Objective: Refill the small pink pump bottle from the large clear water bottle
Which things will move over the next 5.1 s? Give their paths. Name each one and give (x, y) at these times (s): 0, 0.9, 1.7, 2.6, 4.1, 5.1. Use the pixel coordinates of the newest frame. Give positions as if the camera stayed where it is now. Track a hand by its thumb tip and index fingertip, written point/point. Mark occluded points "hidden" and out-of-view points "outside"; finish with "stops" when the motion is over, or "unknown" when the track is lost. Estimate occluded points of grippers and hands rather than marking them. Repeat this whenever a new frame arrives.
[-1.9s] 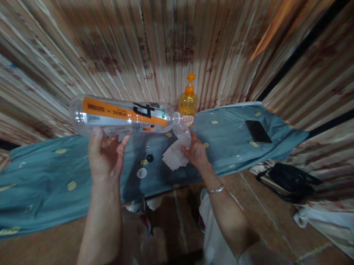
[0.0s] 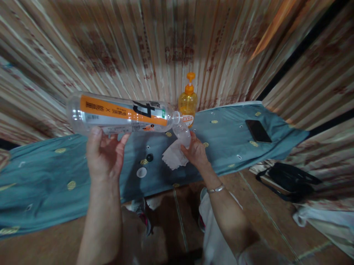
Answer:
large clear water bottle with orange label: (123, 116) (124, 116) (122, 115) (119, 117) (125, 117) (107, 120)
left hand: (99, 127)/(101, 124) (100, 127)/(100, 123) (99, 127)/(101, 122) (93, 128)/(101, 130) (99, 129)/(103, 133) (81, 131)/(89, 133)

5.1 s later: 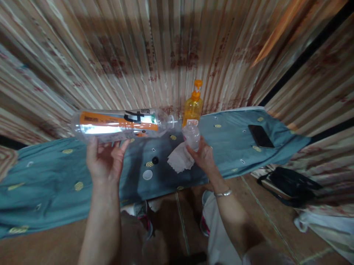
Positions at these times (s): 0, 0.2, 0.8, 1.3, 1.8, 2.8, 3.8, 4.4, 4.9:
large clear water bottle with orange label: (120, 124) (117, 125) (121, 126) (124, 126) (127, 124) (123, 123) (120, 122) stops
small translucent pink bottle: (192, 136) (198, 134) (194, 136) (186, 141) (184, 142) (182, 142) stops
left hand: (98, 135)/(103, 137) (95, 137)/(100, 137) (96, 135)/(104, 136) (101, 134)/(104, 135) (104, 133)/(108, 136) (96, 132)/(104, 129) (93, 133)/(102, 126) (95, 133)/(100, 121) (95, 133)/(101, 121)
right hand: (187, 145)/(194, 136) (190, 142)/(198, 139) (187, 145)/(194, 142) (183, 149)/(188, 139) (181, 150)/(187, 139) (179, 151)/(186, 139) stops

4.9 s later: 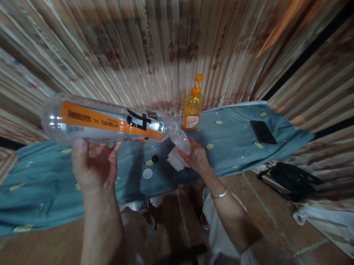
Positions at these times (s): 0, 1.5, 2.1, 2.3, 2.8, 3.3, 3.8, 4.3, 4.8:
left hand: (86, 136)/(93, 121) (85, 136)/(81, 116) (85, 138)/(82, 116) (85, 138)/(82, 118) (85, 141)/(77, 120) (87, 140)/(70, 109) (87, 138)/(72, 110) (86, 138)/(70, 112) (87, 138)/(75, 114)

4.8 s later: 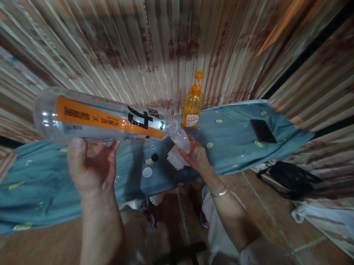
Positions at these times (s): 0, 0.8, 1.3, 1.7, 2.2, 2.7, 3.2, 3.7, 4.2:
left hand: (85, 136)/(72, 111) (84, 137)/(68, 109) (83, 139)/(74, 111) (83, 140)/(80, 121) (86, 142)/(87, 125) (85, 141)/(77, 113) (85, 140)/(76, 112) (84, 139)/(82, 117) (84, 140)/(78, 115)

